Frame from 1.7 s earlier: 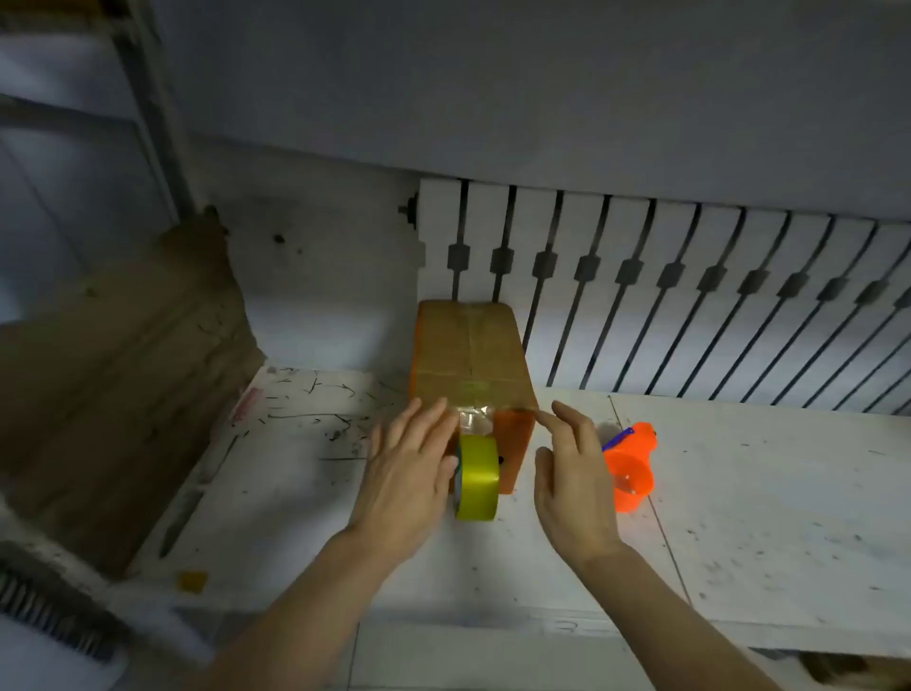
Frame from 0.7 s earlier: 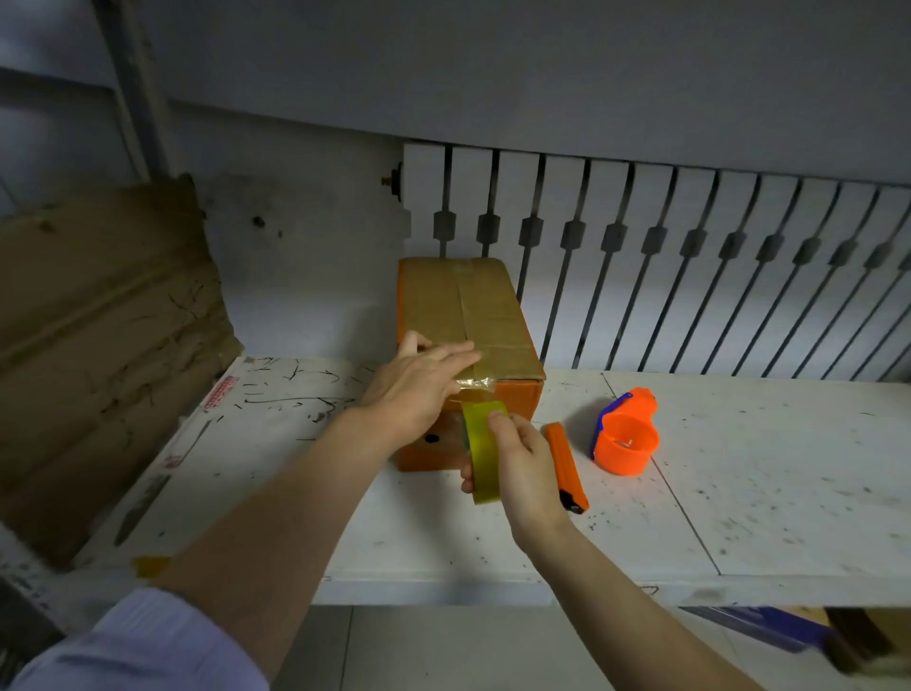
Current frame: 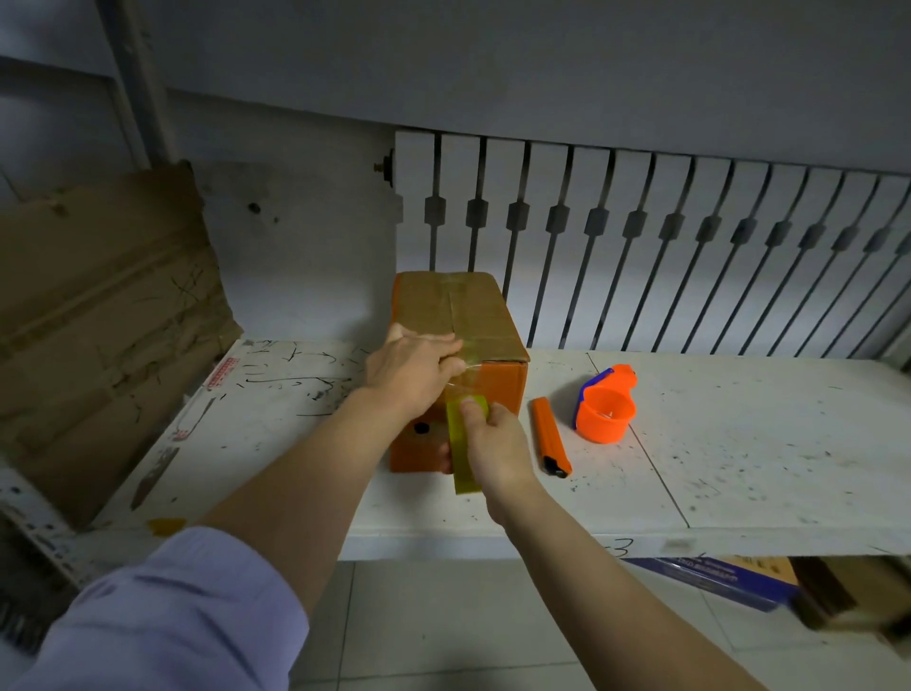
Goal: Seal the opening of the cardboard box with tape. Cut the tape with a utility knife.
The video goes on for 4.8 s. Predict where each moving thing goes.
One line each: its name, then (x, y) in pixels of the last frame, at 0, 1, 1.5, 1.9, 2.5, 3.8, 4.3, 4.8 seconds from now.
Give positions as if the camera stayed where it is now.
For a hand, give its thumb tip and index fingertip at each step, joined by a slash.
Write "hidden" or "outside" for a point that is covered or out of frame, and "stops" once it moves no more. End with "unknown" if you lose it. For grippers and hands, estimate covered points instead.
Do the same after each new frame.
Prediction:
yellow tape roll: (467, 445) (467, 471) (461, 470) (452, 493) (456, 494) (464, 503) stops
orange utility knife: (549, 437) (549, 437) (548, 436) (548, 435) (546, 434) (565, 426) (548, 420) (546, 420)
left hand: (468, 354)/(466, 332) (478, 391)/(477, 412) (475, 432)/(453, 416) (477, 456)/(472, 439) (477, 458)/(476, 440) (481, 451)/(479, 442) (466, 430)/(480, 447) (477, 436)/(473, 436)
right hand: (470, 393)/(455, 409) (468, 440)/(451, 440) (491, 376)/(492, 366) (472, 372)/(464, 338) (557, 430)/(562, 418) (569, 444)/(552, 429) (560, 434)/(559, 434) (548, 419)/(538, 392)

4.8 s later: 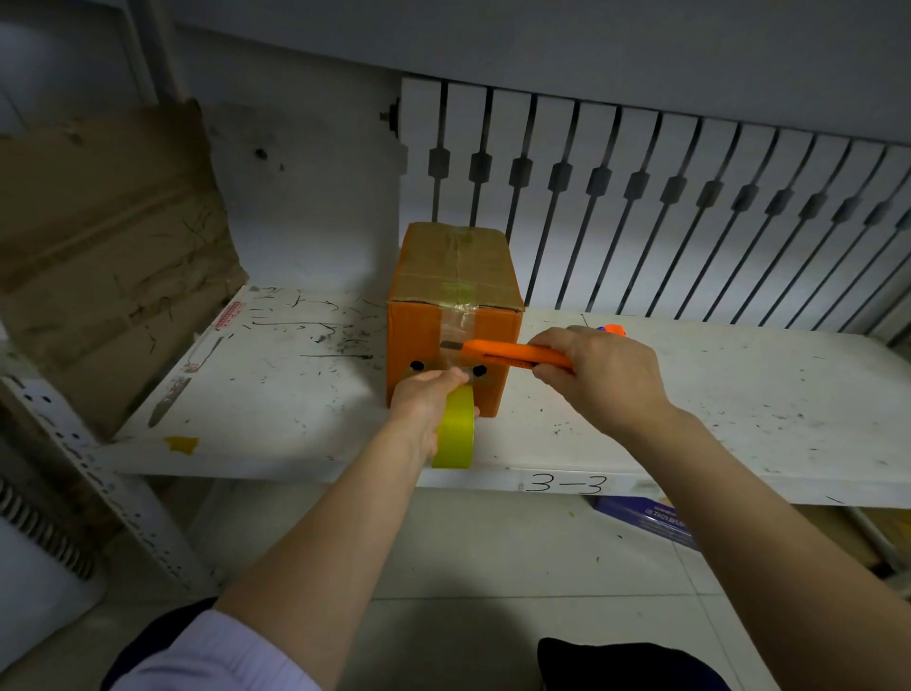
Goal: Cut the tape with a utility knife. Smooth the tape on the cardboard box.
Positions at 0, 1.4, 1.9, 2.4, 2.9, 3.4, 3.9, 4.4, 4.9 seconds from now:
yellow tape roll: (454, 426) (443, 437) (310, 501) (307, 511) (329, 521) (330, 529) (340, 481) stops
orange utility knife: (530, 356) (526, 363) (443, 388) (416, 406) (454, 419) (480, 431) (554, 436) (504, 444) (503, 440)
left hand: (466, 373)/(463, 375) (456, 381)/(450, 386) (357, 442)/(355, 454) (341, 449)/(341, 463) (345, 445)/(336, 465) (351, 474)/(302, 469) (411, 407)/(396, 396) (393, 393)/(383, 381) (411, 311)/(416, 306)
right hand: (531, 354)/(524, 331) (528, 361)/(524, 339) (444, 390)/(439, 373) (418, 407)/(413, 392) (451, 420)/(446, 403) (480, 429)/(479, 412) (547, 434)/(565, 443) (511, 451)/(513, 426) (518, 330)/(506, 307)

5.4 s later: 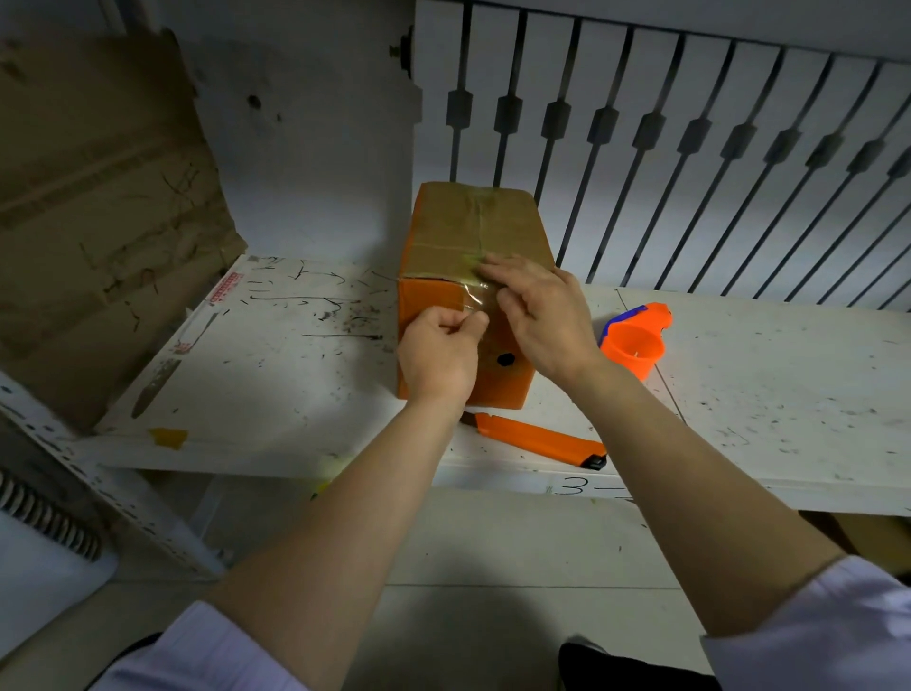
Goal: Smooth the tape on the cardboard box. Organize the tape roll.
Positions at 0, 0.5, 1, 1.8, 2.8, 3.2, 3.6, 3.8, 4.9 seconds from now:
yellow tape roll: (327, 493) (327, 493) (327, 493) (327, 493) (327, 493) (327, 493) (327, 493) (327, 493) (309, 536)
orange cardboard box: (474, 291) (474, 291) (474, 291) (474, 291) (474, 291) (477, 281) (474, 263) stops
left hand: (483, 309)/(478, 319) (481, 313)/(449, 323) (478, 276)/(451, 239) (474, 340)/(450, 257) (473, 316)/(449, 258) (478, 321)/(443, 242) (463, 291)/(445, 220) (449, 282)/(446, 215) (345, 464)/(349, 476)
right hand: (503, 286)/(478, 259) (475, 285)/(481, 263) (478, 311)/(485, 267) (466, 320)/(487, 264) (469, 297)/(488, 266) (482, 316)/(495, 250) (473, 267)/(491, 233) (498, 252)/(490, 230) (370, 467)/(357, 473)

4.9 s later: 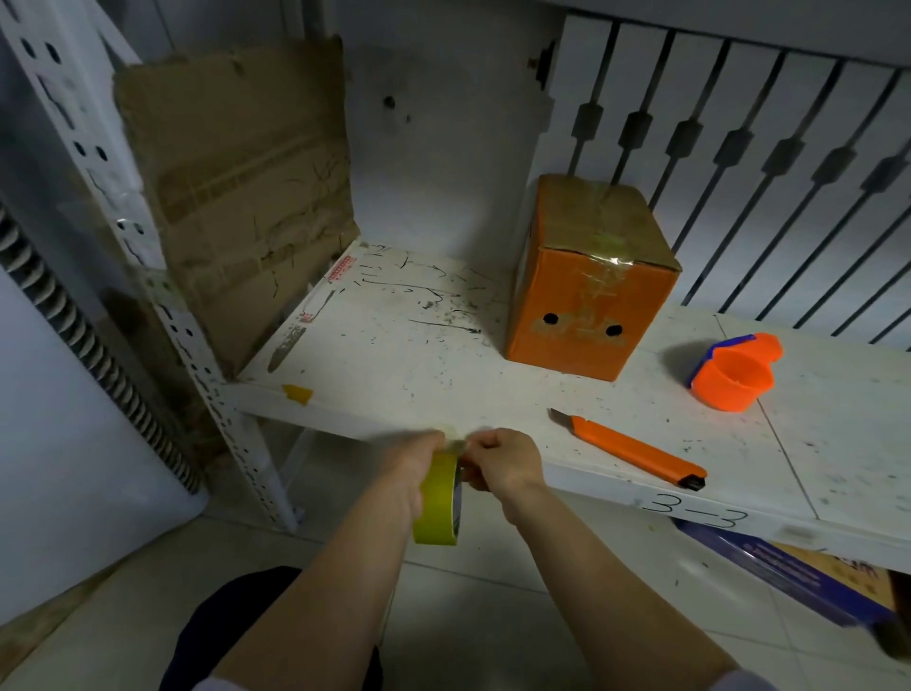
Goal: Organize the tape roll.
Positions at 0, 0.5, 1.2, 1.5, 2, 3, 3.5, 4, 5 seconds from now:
yellow tape roll: (438, 499) (459, 458) (527, 457) (557, 442) (589, 468) (582, 454) (599, 457) (599, 462) (616, 449)
left hand: (448, 444)/(451, 454) (471, 390)/(468, 406) (546, 382)/(546, 396) (578, 401)/(554, 365) (567, 390)/(582, 382) (589, 387)/(586, 364) (593, 379)/(590, 359) (601, 373)/(598, 379) (539, 334)/(539, 361)
right hand: (472, 450)/(460, 453) (524, 380)/(478, 411) (552, 373)/(556, 379) (581, 350)/(576, 363) (587, 367)/(586, 380) (591, 374)/(585, 382) (604, 383)/(621, 373) (602, 400)/(606, 390) (629, 354)/(624, 373)

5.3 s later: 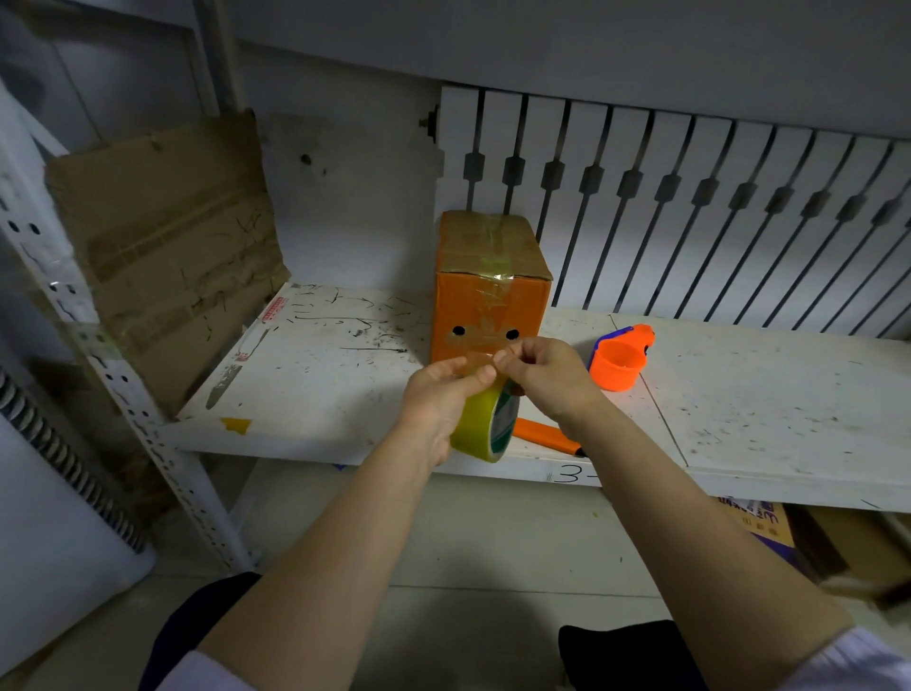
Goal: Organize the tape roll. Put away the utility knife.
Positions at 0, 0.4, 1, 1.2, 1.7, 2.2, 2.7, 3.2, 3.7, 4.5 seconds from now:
yellow tape roll: (485, 417) (493, 394) (504, 400) (521, 402) (650, 412) (681, 387) stops
orange utility knife: (539, 435) (539, 435) (539, 435) (539, 435) (539, 435) (539, 435) (539, 435) (546, 429) (552, 437) (576, 377)
left hand: (499, 371)/(471, 362) (501, 373)/(506, 361) (489, 357)/(488, 370) (482, 353)/(501, 368) (523, 373)/(529, 373) (559, 363)/(563, 364) (530, 375)/(538, 373) (474, 402)/(482, 403) (487, 424)/(493, 428) (497, 392)/(504, 396)
right hand: (495, 348)/(492, 362) (502, 356)/(507, 362) (512, 352)/(513, 356) (514, 350)/(526, 367) (661, 391)/(653, 404) (678, 394)/(677, 386) (555, 405)/(560, 394) (553, 426)/(551, 437) (548, 422)/(546, 433) (579, 395)/(583, 350)

